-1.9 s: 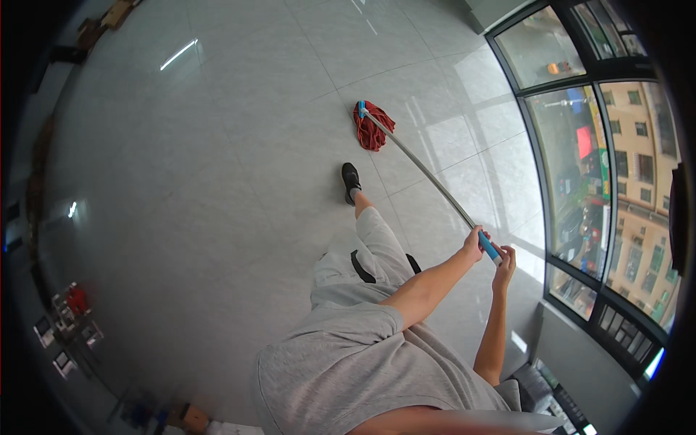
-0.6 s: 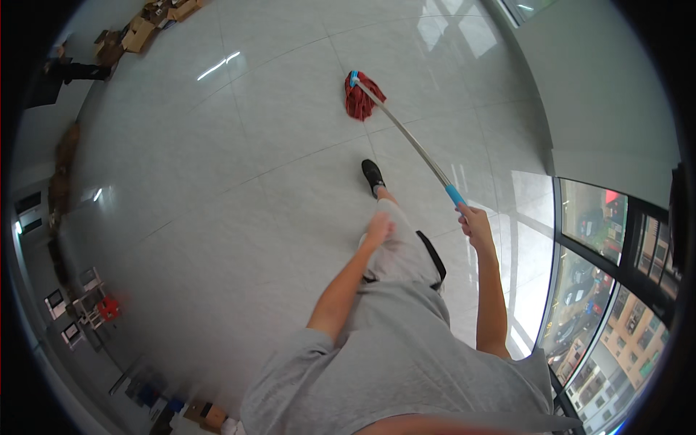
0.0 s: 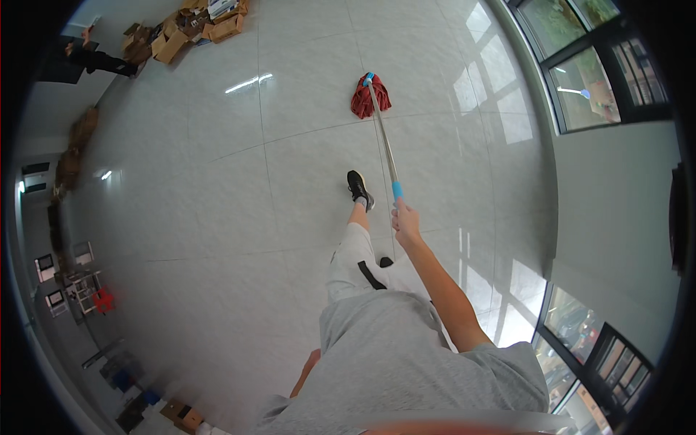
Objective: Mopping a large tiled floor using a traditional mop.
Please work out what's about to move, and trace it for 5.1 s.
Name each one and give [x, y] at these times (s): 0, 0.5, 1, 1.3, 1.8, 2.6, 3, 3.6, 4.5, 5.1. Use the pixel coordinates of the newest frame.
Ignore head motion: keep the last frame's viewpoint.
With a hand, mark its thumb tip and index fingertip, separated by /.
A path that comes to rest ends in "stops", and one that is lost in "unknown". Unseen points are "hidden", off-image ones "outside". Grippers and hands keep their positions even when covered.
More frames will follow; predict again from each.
red string mop with metal handle: [384, 135] [359, 41] outside outside outside outside [236, 10] [220, 36] [282, 148] [195, 118]
left hand: [331, 349]/[329, 344] [242, 110]/[247, 113] [270, 142]/[274, 148] [275, 113]/[277, 119] outside [315, 13]/[312, 12] [270, 24]/[268, 25] [262, 63]/[260, 67] [335, 174]/[340, 177] [234, 127]/[237, 127]
right hand: [398, 197]/[393, 204] [386, 78]/[384, 88] [373, 8]/[372, 15] outside outside outside outside [194, 21]/[191, 38] [163, 134]/[160, 146] [132, 145]/[133, 154]

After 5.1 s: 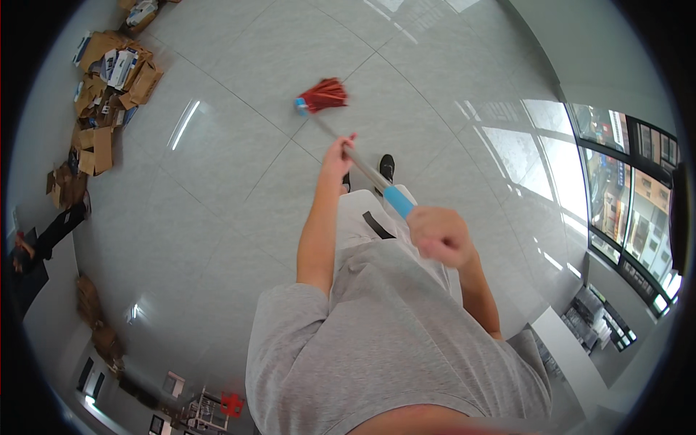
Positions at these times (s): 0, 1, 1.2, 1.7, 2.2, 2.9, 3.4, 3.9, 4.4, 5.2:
red string mop with metal handle: [351, 153] [504, 274] [523, 291] [538, 290] [539, 297] [545, 315] [543, 321] [546, 330] [556, 342] [558, 343]
left hand: [349, 139]/[350, 137] [476, 246]/[473, 249] [500, 265]/[494, 270] [521, 286]/[521, 285] [525, 293]/[525, 291] [539, 309]/[539, 305] [543, 322]/[543, 319] [545, 332]/[545, 330] [549, 341]/[549, 339] [549, 340]/[548, 340]
right hand: [419, 241]/[435, 247] [533, 325]/[525, 334] [538, 340]/[532, 344] [545, 294]/[542, 299] [541, 302]/[540, 305] [552, 317]/[552, 317] [550, 335]/[551, 334] [553, 341]/[554, 341] [558, 348]/[558, 349] [560, 357]/[559, 357]

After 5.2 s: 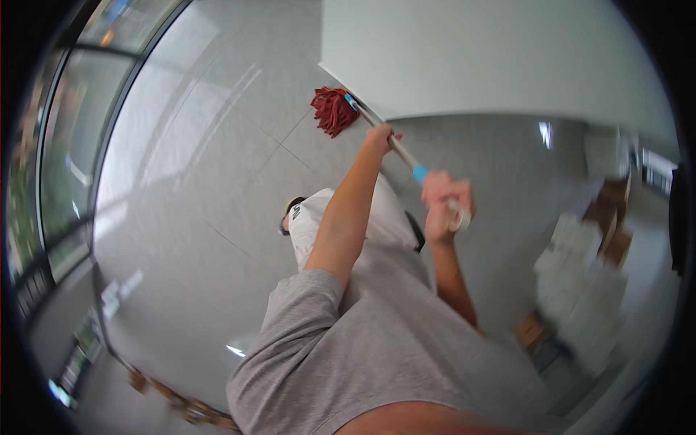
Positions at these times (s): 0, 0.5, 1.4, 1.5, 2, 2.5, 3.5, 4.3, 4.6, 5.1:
red string mop with metal handle: [376, 123] [431, 147] [291, 231] [279, 223] [213, 236] [200, 290] [180, 348] [192, 382] [190, 388] [185, 393]
left hand: [394, 128]/[392, 127] [443, 139]/[442, 138] [302, 191]/[306, 186] [288, 183]/[294, 178] [214, 211]/[215, 210] [196, 270]/[197, 270] [239, 344]/[240, 342] [191, 377]/[193, 376] [190, 383]/[190, 382] [183, 389]/[184, 388]
right hand: [442, 194]/[445, 194] [577, 179]/[572, 175] [316, 183]/[313, 190] [292, 177]/[291, 182] [206, 210]/[210, 211] [191, 278]/[196, 276] [170, 339]/[174, 337] [191, 380]/[194, 380] [189, 388]/[192, 389] [183, 392]/[186, 392]

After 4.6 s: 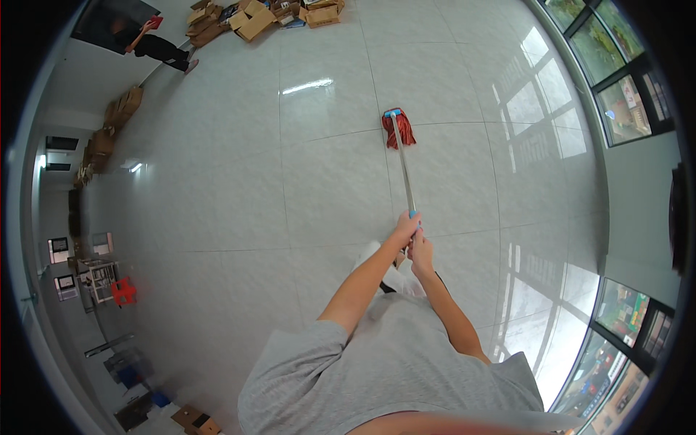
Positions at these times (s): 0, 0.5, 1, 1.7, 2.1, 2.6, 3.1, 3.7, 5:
red string mop with metal handle: [406, 176] [378, 53] [350, 5] outside outside outside outside outside outside
left hand: [420, 212]/[418, 217] [402, 86]/[401, 92] [374, 22]/[373, 29] outside outside outside outside outside outside
right hand: [420, 227]/[411, 238] [403, 87]/[394, 95] [370, 19]/[366, 27] outside outside outside outside outside outside

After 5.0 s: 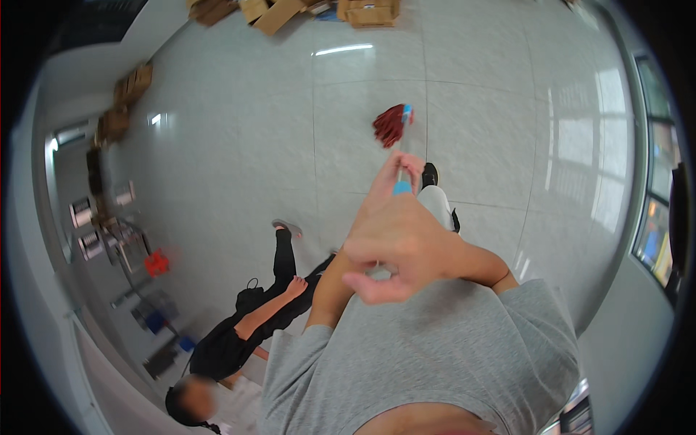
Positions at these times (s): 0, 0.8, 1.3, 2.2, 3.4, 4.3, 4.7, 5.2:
red string mop with metal handle: [401, 163] [261, 146] [218, 126] outside [191, 91] [152, 119] [130, 128] [143, 122]
left hand: [404, 158]/[404, 157] [308, 119]/[311, 112] [248, 120]/[251, 113] [319, 8]/[320, 7] [211, 72]/[213, 81] [157, 113]/[157, 113] [129, 126]/[132, 125] [142, 115]/[146, 116]
right hand: [359, 265]/[380, 259] [208, 209]/[211, 203] [197, 146]/[202, 135] outside [198, 69]/[196, 75] [100, 106]/[101, 104] [89, 115]/[89, 113] [92, 117]/[93, 115]

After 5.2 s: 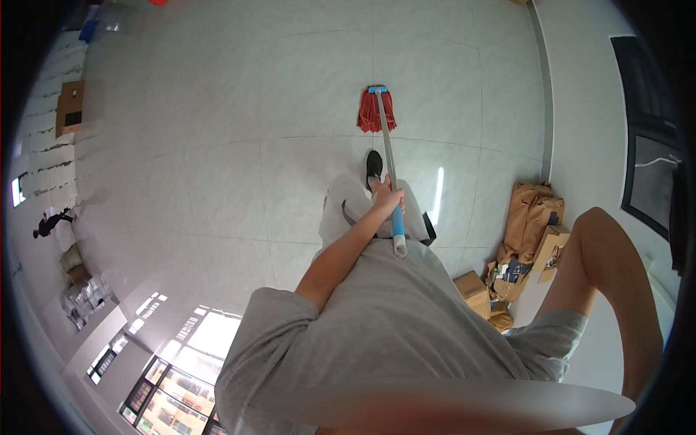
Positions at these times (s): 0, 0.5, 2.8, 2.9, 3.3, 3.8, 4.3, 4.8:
red string mop with metal handle: [388, 152] [372, 124] outside outside outside outside hidden hidden
left hand: [404, 194]/[399, 178] [384, 149]/[381, 147] outside outside outside outside outside unknown
right hand: [561, 242]/[569, 230] [541, 279]/[553, 264] unknown

